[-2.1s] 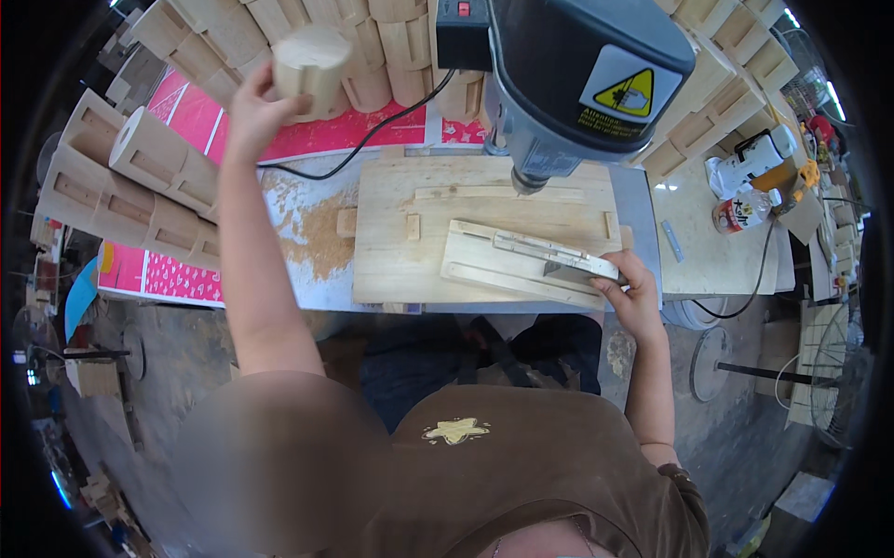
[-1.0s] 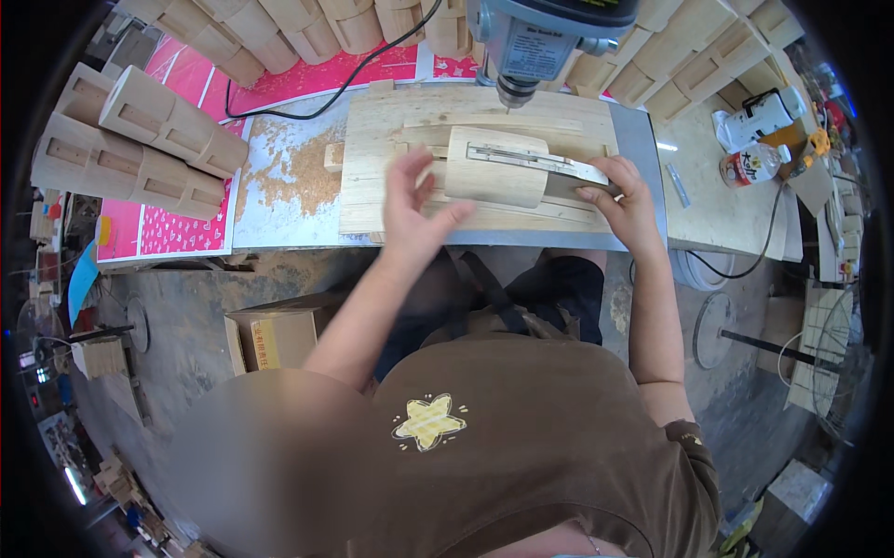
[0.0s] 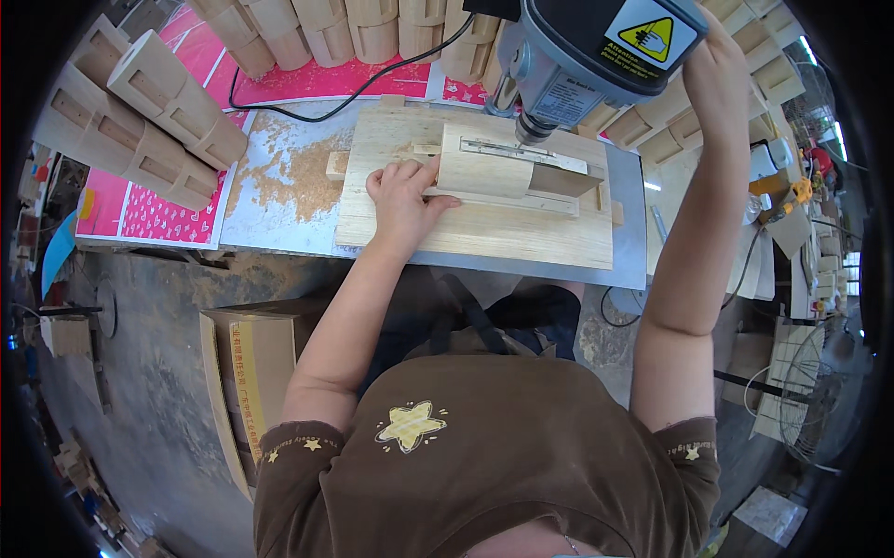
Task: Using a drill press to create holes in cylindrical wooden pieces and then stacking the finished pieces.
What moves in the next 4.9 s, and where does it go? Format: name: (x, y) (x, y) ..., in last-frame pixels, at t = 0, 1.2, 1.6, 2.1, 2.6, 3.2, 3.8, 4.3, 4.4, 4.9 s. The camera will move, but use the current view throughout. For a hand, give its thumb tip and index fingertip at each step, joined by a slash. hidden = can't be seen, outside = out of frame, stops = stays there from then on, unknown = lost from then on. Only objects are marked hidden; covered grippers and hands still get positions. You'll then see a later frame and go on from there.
slotted wooden cylinder: (486, 160) (511, 167) (514, 166) (511, 166) (380, 164) (485, 180) (491, 162) (484, 159) stops
wooden drilling jig with guide arm: (520, 181) (539, 186) (543, 187) (540, 186) (522, 182) (533, 194) (521, 180) stops
drill press metal feed lever: hidden (638, 113) (617, 137) (616, 116) (615, 98) (615, 98) hidden hidden hidden (615, 133)
left hand: (454, 202)/(441, 160) (481, 206)/(472, 163) (482, 205)/(472, 162) (482, 205)/(470, 165) (356, 177)/(354, 171) (465, 162)/(448, 183) (457, 203)/(444, 162) (448, 204)/(440, 168) stops
right hand: (687, 14)/(676, 9) (670, 119)/(661, 123) (606, 170)/(606, 169) (643, 83)/(641, 70) (580, 188)/(590, 168) (571, 197)/(578, 174) (554, 182)/(567, 148) (708, 21)/(694, 22) (685, 0)/(664, 9) (592, 171)/(589, 162)

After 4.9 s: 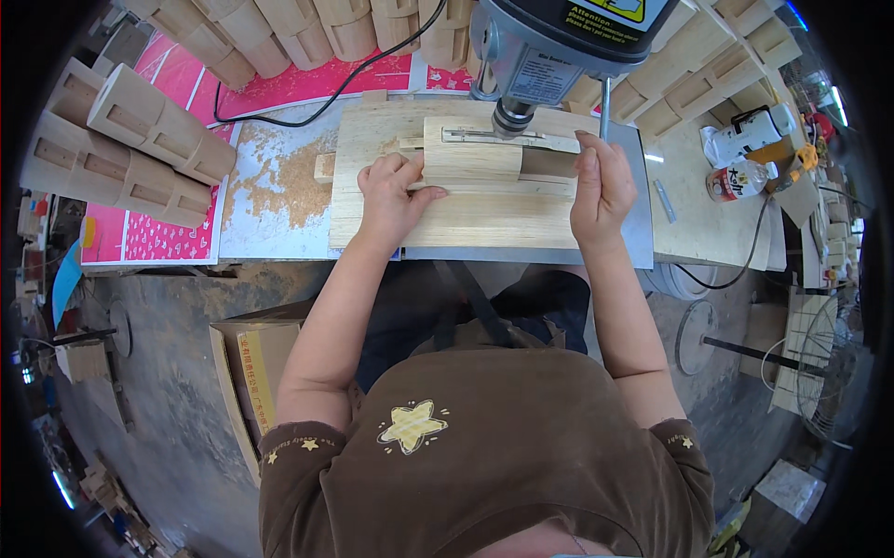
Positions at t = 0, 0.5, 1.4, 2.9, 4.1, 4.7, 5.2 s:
slotted wooden cylinder: (474, 149) (507, 149) (502, 149) (483, 183) (474, 151) (472, 151) (499, 153)
wooden drilling jig with guide arm: (508, 169) (539, 167) (535, 167) (517, 209) (506, 168) (506, 171) (532, 170)
drill press metal feed lever: (606, 107) (617, 97) (641, 74) (599, 67) (660, 68) (636, 91) (636, 80)
left hand: (440, 197)/(430, 157) (471, 195)/(458, 158) (469, 196)/(455, 158) (458, 184)/(439, 190) (440, 200)/(433, 159) (437, 200)/(432, 157) (466, 195)/(458, 162)
right hand: (584, 150)/(580, 140) outside (667, 56)/(658, 50) (557, 192)/(559, 163) (674, 41)/(671, 48) (663, 84)/(650, 88) (667, 62)/(653, 72)

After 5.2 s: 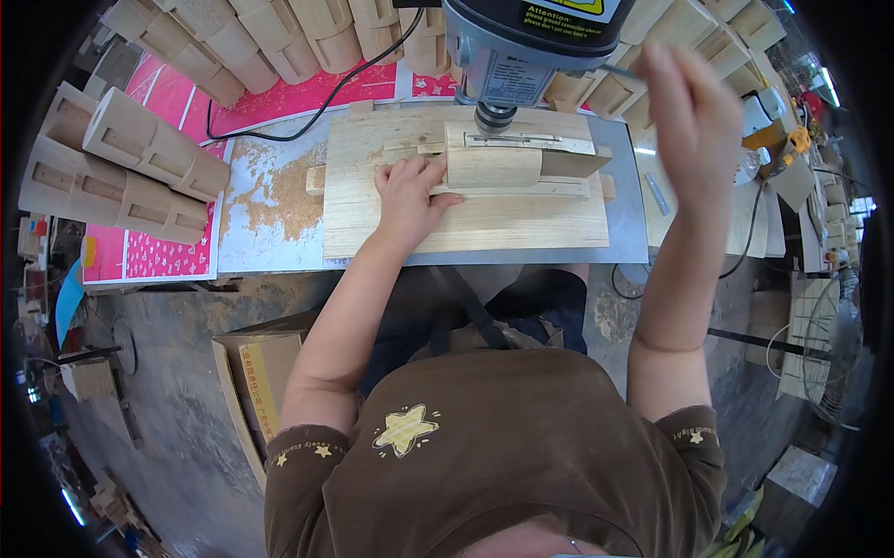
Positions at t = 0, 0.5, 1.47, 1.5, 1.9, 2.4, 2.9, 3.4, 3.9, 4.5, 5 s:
slotted wooden cylinder: (493, 155) (498, 154) (282, 194) (256, 188) (78, 91) (92, 85) (75, 122) hidden hidden hidden hidden
wooden drilling jig with guide arm: (525, 170) (531, 171) (511, 223) (507, 225) (500, 220) (502, 212) (531, 196) stops
drill press metal feed lever: (623, 74) (610, 97) hidden hidden hidden hidden hidden hidden hidden hidden hidden
bunch of four wooden cylinder stacks: (123, 166) (123, 166) (123, 166) (123, 166) (123, 166) (123, 166) (123, 166) (123, 166) (107, 156) (113, 160) (117, 167)
left hand: (461, 198)/(451, 165) (458, 200)/(451, 157) (282, 236)/(253, 202) (248, 229)/(215, 196) unknown
right hand: (651, 53)/(638, 65) (610, 120)/(614, 126) (571, 224)/(574, 202) (566, 227)/(568, 205) (555, 228)/(558, 202) (559, 223)/(557, 194) (399, 248)/(370, 207) (228, 170)/(220, 110) (214, 182)/(201, 157) (200, 185)/(190, 153) (191, 187)/(181, 155)

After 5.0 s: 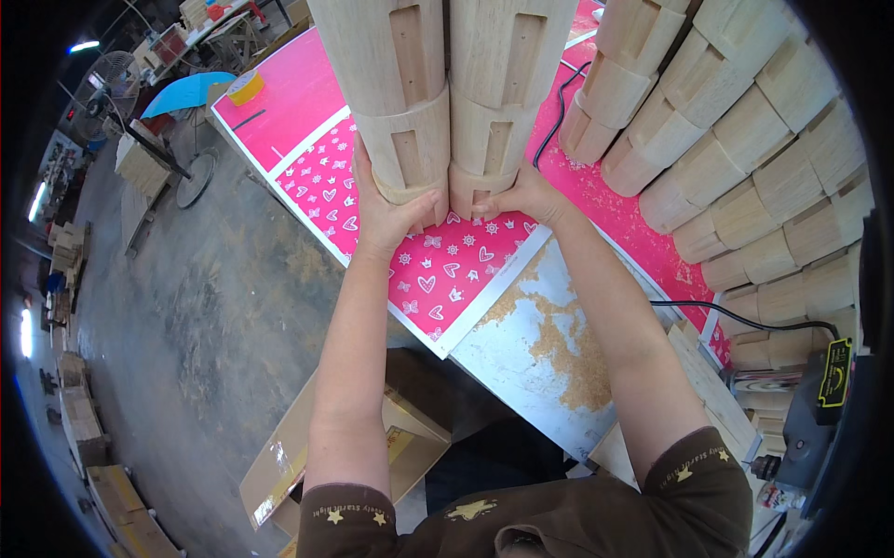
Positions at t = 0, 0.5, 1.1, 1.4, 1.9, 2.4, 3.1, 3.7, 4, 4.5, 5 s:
slotted wooden cylinder: hidden hidden hidden hidden hidden (570, 41) (469, 80) (357, 86) (457, 65) (572, 38) (620, 27)
bunch of four wooden cylinder stacks: (447, 86) (447, 89) (447, 82) (447, 82) (447, 82) (456, 29) (407, 53) (326, 51) (380, 42) (424, 47) (413, 72)
left hand: (437, 195)/(368, 136) (406, 195)/(350, 167) (400, 241)/(375, 221) (390, 244)/(372, 223) (371, 250)/(346, 231) (358, 142)/(383, 135) (367, 178)/(369, 176) (329, 196)/(348, 191) (336, 210)/(345, 202) (427, 248)/(418, 221) (424, 239)/(415, 190)
right hand: (478, 211)/(476, 145) (504, 193)/(503, 137) (523, 189)/(529, 166) (508, 205)/(516, 177) (504, 201)/(506, 187) (511, 143)/(489, 154) (492, 145)/(469, 154) (467, 106)/(452, 115) (479, 178)/(473, 148) (480, 243)/(462, 205) (464, 237)/(452, 203)

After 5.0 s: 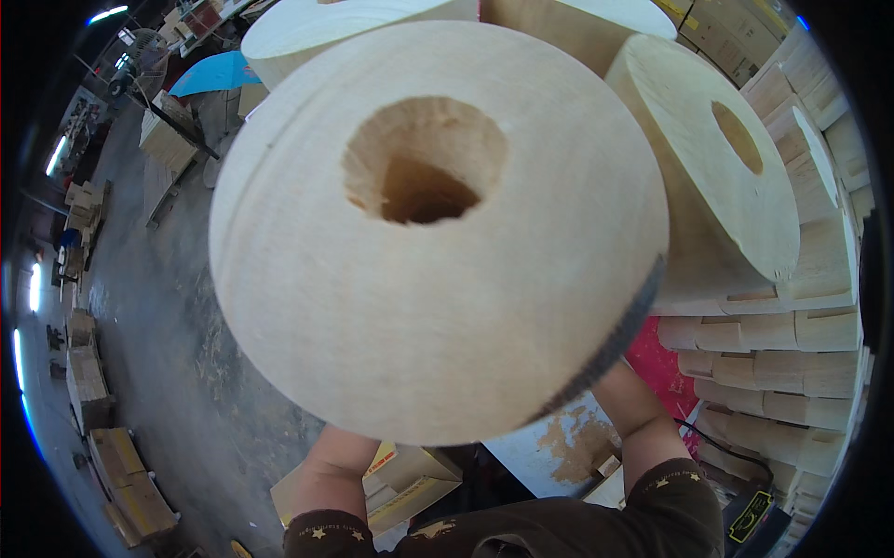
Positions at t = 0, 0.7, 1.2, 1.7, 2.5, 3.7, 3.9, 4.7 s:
slotted wooden cylinder: (705, 174) (546, 82) (509, 49) (523, 18) hidden outside stops
bunch of four wooden cylinder stacks: (489, 202) (456, 121) (444, 104) (456, 82) (456, 80) (443, 45) stops
left hand: (471, 333)/(468, 289) (448, 280)/(429, 223) (438, 248)/(415, 192) (446, 256)/(421, 193) (447, 192)/(406, 133) (461, 242)/(414, 192) (490, 267)/(457, 227) (496, 303)/(469, 267)
right hand: (505, 333)/(499, 295) (480, 278)/(496, 207) (466, 247)/(491, 183) (492, 253)/(476, 215) (492, 185)/(471, 145) (501, 205)/(527, 142) (508, 229)/(533, 174) (369, 499)/(343, 477)

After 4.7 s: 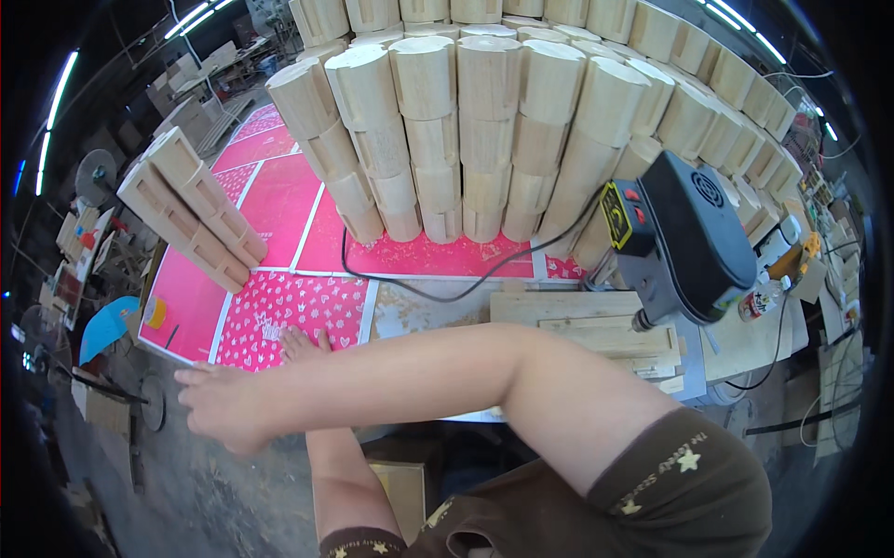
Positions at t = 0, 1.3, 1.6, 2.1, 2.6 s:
left hand: (324, 331)/(293, 324) (441, 379)/(435, 359) (403, 361)/(386, 340) (447, 390)/(441, 353) (462, 388)/(453, 355)
right hand: (232, 440)/(210, 428) (641, 535)/(633, 534) (540, 457)/(535, 453) (459, 392)/(453, 390) (461, 404)/(457, 400)

